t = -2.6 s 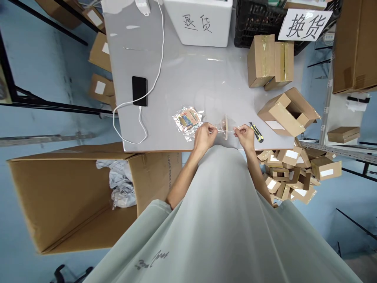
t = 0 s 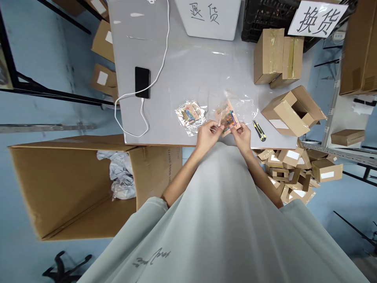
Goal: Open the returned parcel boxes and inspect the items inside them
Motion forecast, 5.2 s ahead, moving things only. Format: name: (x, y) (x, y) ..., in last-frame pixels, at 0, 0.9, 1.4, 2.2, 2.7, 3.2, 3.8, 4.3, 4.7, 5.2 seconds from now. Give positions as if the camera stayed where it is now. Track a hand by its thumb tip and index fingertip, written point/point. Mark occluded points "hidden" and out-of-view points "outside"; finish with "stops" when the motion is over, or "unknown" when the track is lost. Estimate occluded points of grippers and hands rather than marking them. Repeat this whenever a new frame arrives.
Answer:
pink booklet with orange picture: (227, 119) (244, 129) (247, 127) (236, 131) (223, 119) (216, 122) (224, 124) (220, 117) (224, 114) (225, 114)
clear plastic wrapper: (238, 110) (225, 115) (226, 113) (235, 114) (241, 121) (247, 117) (241, 121) stops
clear plastic wrapper: (190, 124) (190, 124) (190, 124) (190, 124) (190, 124) (190, 124) (190, 124) (190, 119) (189, 121) (182, 122)
left hand: (224, 127)/(220, 129) (199, 125)/(191, 123) (192, 110)/(190, 109) (226, 134)/(223, 132) (215, 124)/(208, 125) (210, 112)/(208, 117) (216, 113)/(216, 111) (193, 126)/(193, 124) (187, 127)/(184, 122) (185, 125)/(182, 121)
right hand: (230, 124)/(233, 127) (255, 126)/(254, 125) (260, 123)/(258, 123) (250, 125)/(247, 126) (264, 123)/(260, 128) (265, 127)/(266, 126) (229, 127)/(228, 126) (221, 118)/(225, 120) (221, 118)/(223, 113) (200, 121)/(204, 121)

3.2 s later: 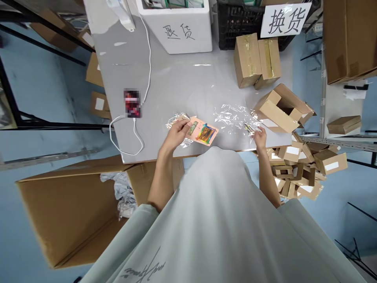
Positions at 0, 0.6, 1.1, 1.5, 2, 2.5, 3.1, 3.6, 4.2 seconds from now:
pink booklet with orange picture: (202, 131) (209, 132) (208, 124) (212, 120) stops
peach booklet with blue picture: (178, 122) (178, 122) (176, 127) (179, 128) (177, 127) (165, 131) (158, 127) (162, 127) (172, 130)
clear plastic wrapper: (167, 137) (167, 137) (176, 132) (177, 134) (170, 136) (152, 144) (139, 137) (146, 136) (164, 140)
left hand: (193, 123)/(193, 127) (199, 123)/(201, 120) (184, 137)/(183, 135) (179, 139)/(176, 134) (177, 137)/(173, 134) (159, 135)/(167, 133) (157, 135)/(164, 131) (166, 137)/(168, 135) (170, 138)/(172, 134)
right hand: (255, 127)/(256, 126) (215, 134)/(216, 133) (210, 125)/(214, 126) (210, 125)/(212, 120) (191, 131)/(195, 130) (182, 132)/(191, 131) (168, 144)/(169, 137) (176, 144)/(175, 144) (190, 132)/(199, 129)

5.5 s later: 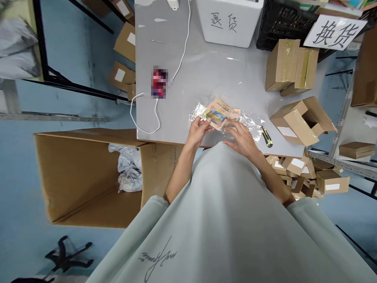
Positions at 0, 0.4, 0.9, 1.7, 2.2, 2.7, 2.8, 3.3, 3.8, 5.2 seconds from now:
peach booklet with blue picture: (219, 114) (220, 124) (230, 127) (229, 131) (228, 129) (230, 127) (228, 128) (228, 126) (230, 128) (239, 134)
clear plastic wrapper: (222, 123) (221, 127) (229, 130) (228, 134) (228, 132) (228, 130) (227, 129) (225, 128) (224, 129) (219, 131)
left hand: (212, 118)/(208, 118) (213, 117)/(213, 124) (236, 131)/(233, 131) (228, 129)/(227, 132) (227, 128)/(225, 130) (228, 130)/(226, 130) (223, 126)/(222, 128) (226, 125)/(223, 129) (212, 120)/(211, 127) (198, 119)/(197, 126)
right hand: (223, 139)/(222, 131) (228, 127)/(227, 131) (232, 126)/(235, 128) (232, 130)/(229, 131) (232, 129)/(231, 131) (228, 133)/(224, 135) (230, 135)/(225, 136) (231, 135)/(229, 133) (242, 130)/(242, 131) (249, 121)/(250, 126)

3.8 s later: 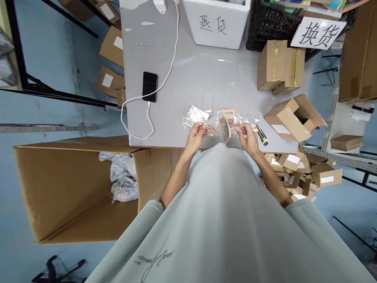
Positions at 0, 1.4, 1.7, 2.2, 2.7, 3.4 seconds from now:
peach booklet with blue picture: (225, 128) (234, 133) (239, 137) (242, 136) (241, 138) (232, 141)
clear plastic wrapper: (219, 129) (214, 131) (214, 131) (212, 131) (222, 130) (238, 133)
left hand: (207, 121)/(206, 128) (193, 121)/(192, 128) (195, 127)/(190, 122) (177, 119)/(173, 118) (217, 131)/(218, 129) (226, 140)/(220, 140)
right hand: (238, 129)/(238, 130) (243, 120)/(245, 125) (246, 122)/(248, 126) (250, 122)/(252, 126) (249, 124)/(250, 128) (242, 135)/(243, 136)

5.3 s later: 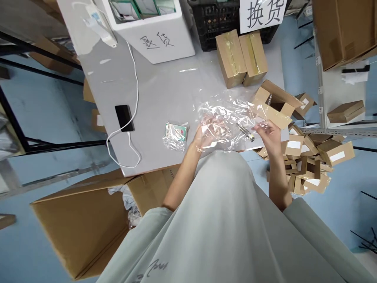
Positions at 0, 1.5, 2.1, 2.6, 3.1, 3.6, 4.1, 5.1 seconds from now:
peach booklet with blue picture: (214, 130) (207, 125) stops
teal booklet in clear plastic: (176, 134) (176, 134) (173, 134) (182, 133) (182, 134) (182, 137) (189, 141) (194, 147)
clear plastic wrapper: (230, 119) (263, 112) (266, 110) hidden hidden hidden hidden hidden
left hand: (212, 116)/(219, 117) (253, 123)/(258, 126) (189, 131)/(186, 123) (171, 145)/(169, 141) (167, 145)/(170, 143) (165, 148)/(166, 143) (165, 146)/(167, 143) (175, 151)/(174, 150)
right hand: (254, 126)/(257, 128) (265, 111)/(262, 108) (228, 125)/(227, 121) unknown

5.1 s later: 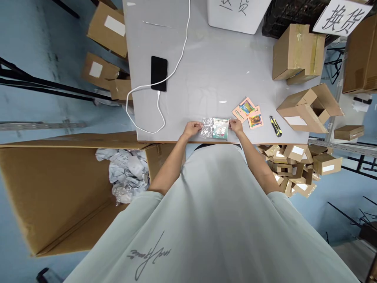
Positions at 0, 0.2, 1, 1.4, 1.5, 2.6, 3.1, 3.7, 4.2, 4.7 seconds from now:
teal booklet in clear plastic: (219, 128) (219, 128) (220, 126) (221, 122) (223, 123) (220, 118) (219, 120) (224, 119) (225, 120) (222, 125)
left hand: (204, 126)/(203, 126) (205, 126)/(203, 128) (215, 120)/(216, 122) (221, 129)/(219, 112) (218, 122)/(219, 118) (216, 124)/(222, 118) (214, 121)/(213, 124) (205, 120)/(206, 121) (208, 126)/(209, 127) (216, 127)/(213, 130)

